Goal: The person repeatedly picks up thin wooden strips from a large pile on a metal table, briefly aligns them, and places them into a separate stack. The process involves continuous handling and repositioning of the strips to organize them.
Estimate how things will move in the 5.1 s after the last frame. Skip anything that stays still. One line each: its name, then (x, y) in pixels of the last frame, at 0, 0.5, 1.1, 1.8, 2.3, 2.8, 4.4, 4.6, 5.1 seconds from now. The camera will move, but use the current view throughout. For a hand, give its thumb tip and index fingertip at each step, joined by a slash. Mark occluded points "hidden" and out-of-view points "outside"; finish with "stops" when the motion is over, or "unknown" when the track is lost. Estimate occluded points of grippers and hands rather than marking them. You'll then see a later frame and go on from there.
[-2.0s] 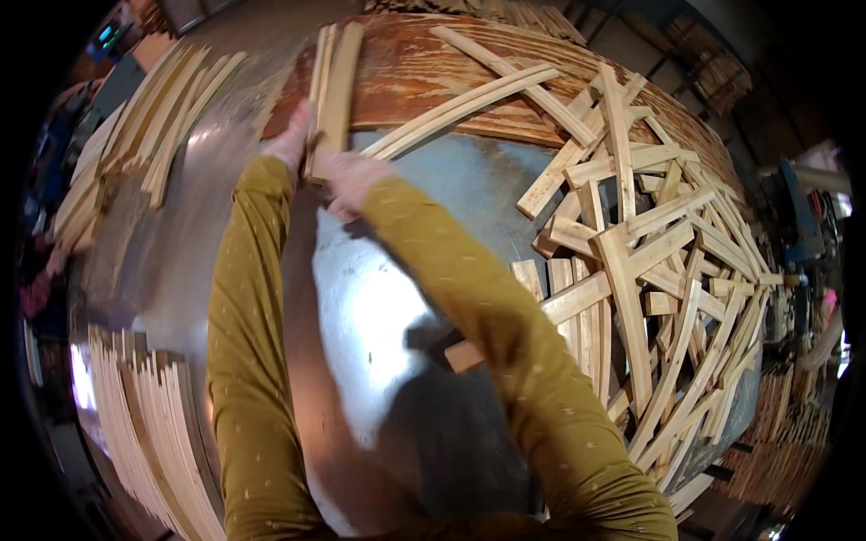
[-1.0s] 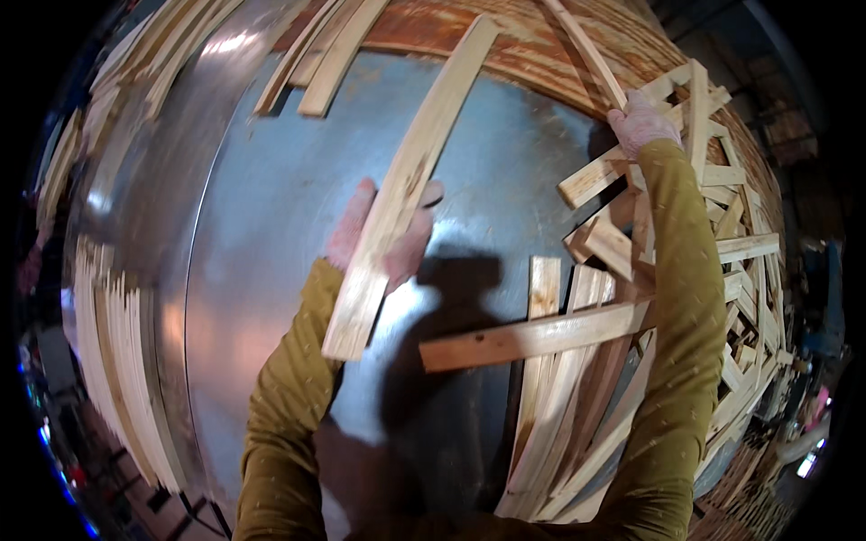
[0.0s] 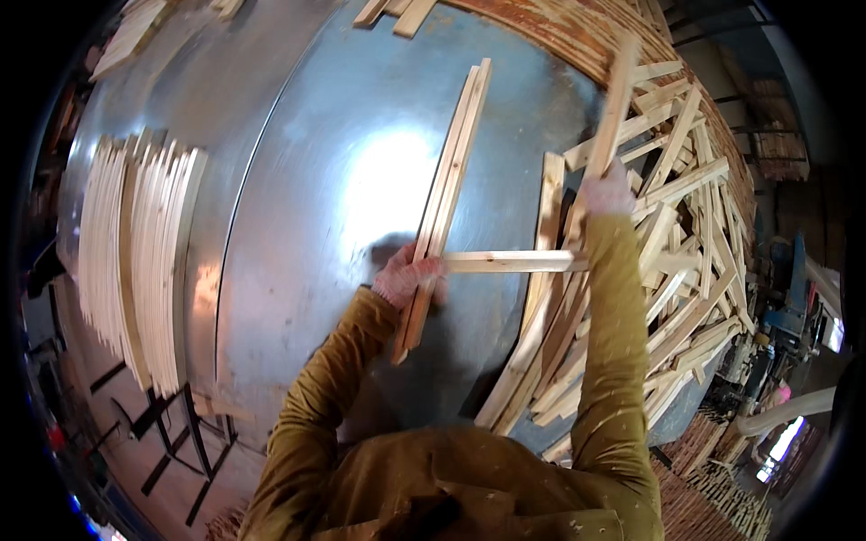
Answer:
long pale wooden strip: (436, 210) (364, 303) (374, 294) (334, 331) (268, 320) (268, 320) (268, 320) (268, 320) (429, 353)
long pale wooden strip: (449, 210) (386, 292) (405, 272) (362, 345) (307, 343) (119, 289) (135, 291) stops
pale wooden strip: (612, 119) (411, 233) (141, 229) (130, 275) stops
knotted wooden strip: hidden hidden hidden (492, 444) (494, 319) (229, 234) (318, 335) (357, 340) (315, 341)
pale wooden strip: hidden hidden hidden hidden hidden hidden (473, 268) (348, 313) (301, 305)
left hand: (436, 263)/(442, 263) (372, 324)/(375, 328) (145, 286)/(120, 278) (323, 356)/(340, 347) (314, 377)/(345, 359) (154, 325)/(113, 325) (342, 359)/(342, 339) (382, 365)/(375, 340) (339, 364)/(338, 344)
right hand: (595, 174)/(605, 160) (390, 337)/(415, 299) (393, 363)/(417, 340) (350, 427)/(358, 403) (496, 353)/(536, 329) (285, 305)/(290, 277) (487, 319)/(495, 293) (386, 326)/(399, 302) (487, 336)/(486, 315)

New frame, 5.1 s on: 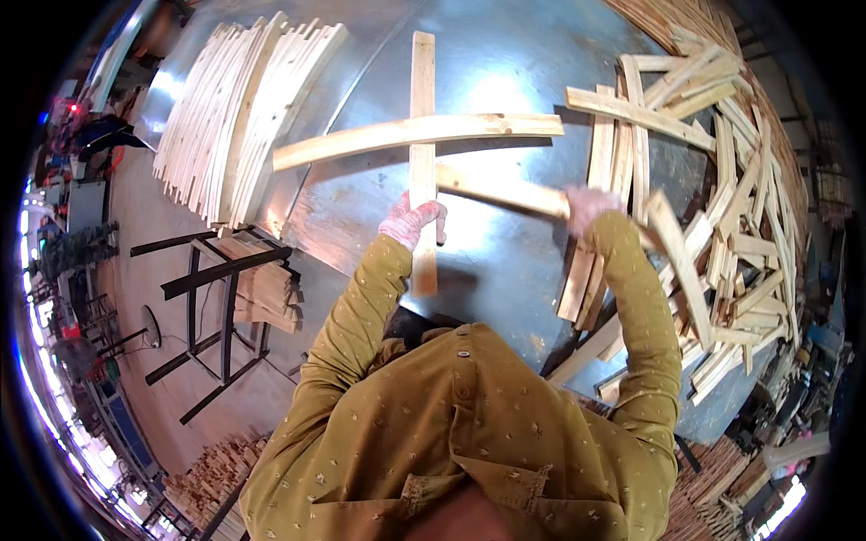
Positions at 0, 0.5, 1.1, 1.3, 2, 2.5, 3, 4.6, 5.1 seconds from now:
long pale wooden strip: (528, 197) (365, 114) (436, 172) (412, 172) (403, 171) stops
knotted wooden strip: (424, 165) (410, 131) (415, 136) (389, 153) (387, 164) stops
pale wooden strip: (419, 131) (357, 145) (425, 159) (399, 166) stops
pale wooden strip: (641, 118) (641, 118) (641, 118) (641, 118) (595, 83) (247, 107) (241, 123) stops
pale wooden strip: hidden hidden hidden hidden hidden hidden (552, 206) (411, 162) (411, 162)
pair of pale wooden strips: (605, 203) (605, 203) (605, 203) (605, 203) (605, 203) (605, 203) (605, 203) (455, 174) (431, 154)
pale wooden strip: hidden hidden hidden hidden hidden hidden hidden (573, 168) (539, 187)
left hand: (436, 202)/(435, 194) (413, 201)/(413, 185) (422, 225)/(404, 179) (412, 250)/(380, 210) (498, 193)/(455, 135) (240, 154)/(222, 146) (412, 248)/(372, 196) (466, 238)/(445, 218) (414, 240)/(385, 202)
right hand: (574, 219)/(574, 202) (463, 137)/(468, 89) (420, 180)/(427, 192) (436, 190)/(439, 178) outside (653, 277)/(683, 267) (564, 141)/(579, 140) (527, 210)/(564, 192) (536, 240)/(520, 233)

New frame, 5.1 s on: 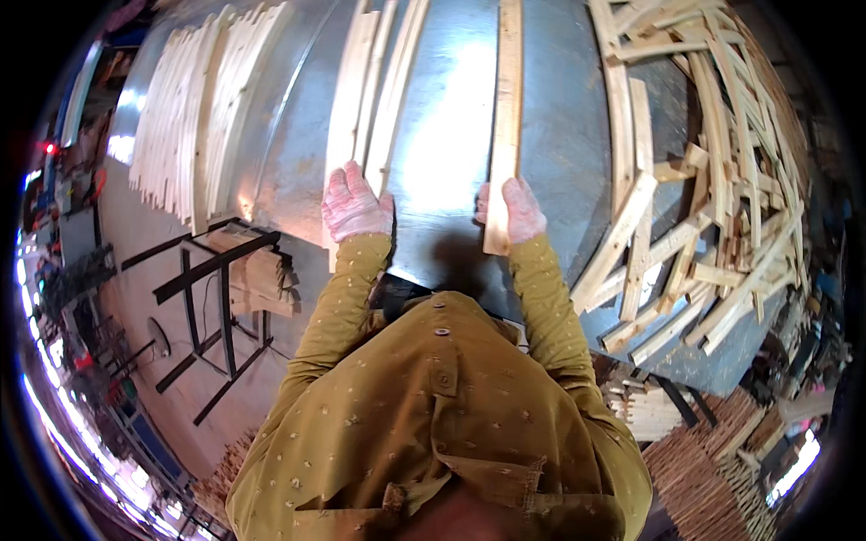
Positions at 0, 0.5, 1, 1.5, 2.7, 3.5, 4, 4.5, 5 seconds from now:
pale wooden strip: (507, 124) (391, 188) (212, 87) (226, 79) hidden hidden hidden hidden hidden
thin wooden strip: hidden hidden (575, 191) (407, 104) hidden (395, 122) stops
long pale wooden strip: hidden hidden hidden hidden hidden (588, 215) (585, 141) (210, 69) (206, 93)
pair of thin wooden strips: hidden hidden hidden hidden hidden hidden hidden (638, 264) (529, 218)
left hand: (383, 198)/(347, 163) (381, 217)/(371, 178) (221, 132)/(204, 134) (222, 125)/(206, 105) (416, 481)/(420, 486) (413, 416)/(399, 403) (508, 213)/(472, 153) (226, 145)/(206, 149) (318, 156)/(352, 152)
right hand: (510, 180)/(494, 176) (559, 224)/(568, 180) (560, 229)/(579, 205) (413, 79)/(439, 75) (489, 139)/(488, 116) (578, 282)/(606, 261) (635, 253)/(639, 193) (635, 250)/(655, 273) (522, 242)/(521, 217)

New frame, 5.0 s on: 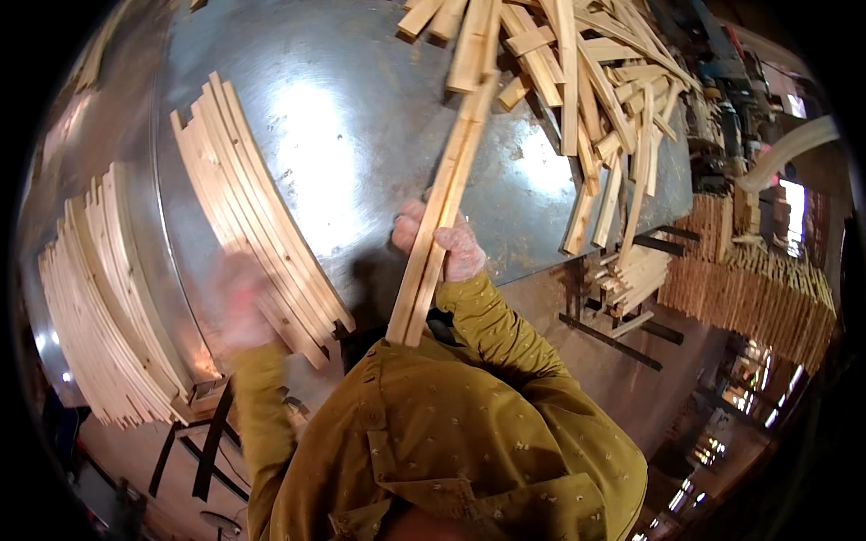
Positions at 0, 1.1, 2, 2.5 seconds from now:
pair of thin wooden strips: (442, 210) (263, 185) (274, 202) (274, 202)
long pale wooden strip: hidden (334, 7) (326, 134) (279, 181)
pale wooden strip: hidden outside (507, 3) (295, 174)
left hand: (234, 288)/(257, 261) (319, 261)/(278, 253) (386, 233)/(368, 233) (368, 278)/(323, 282)
right hand: (450, 231)/(434, 212) (447, 14)/outside (518, 56)/(537, 28) (285, 182)/(300, 142)

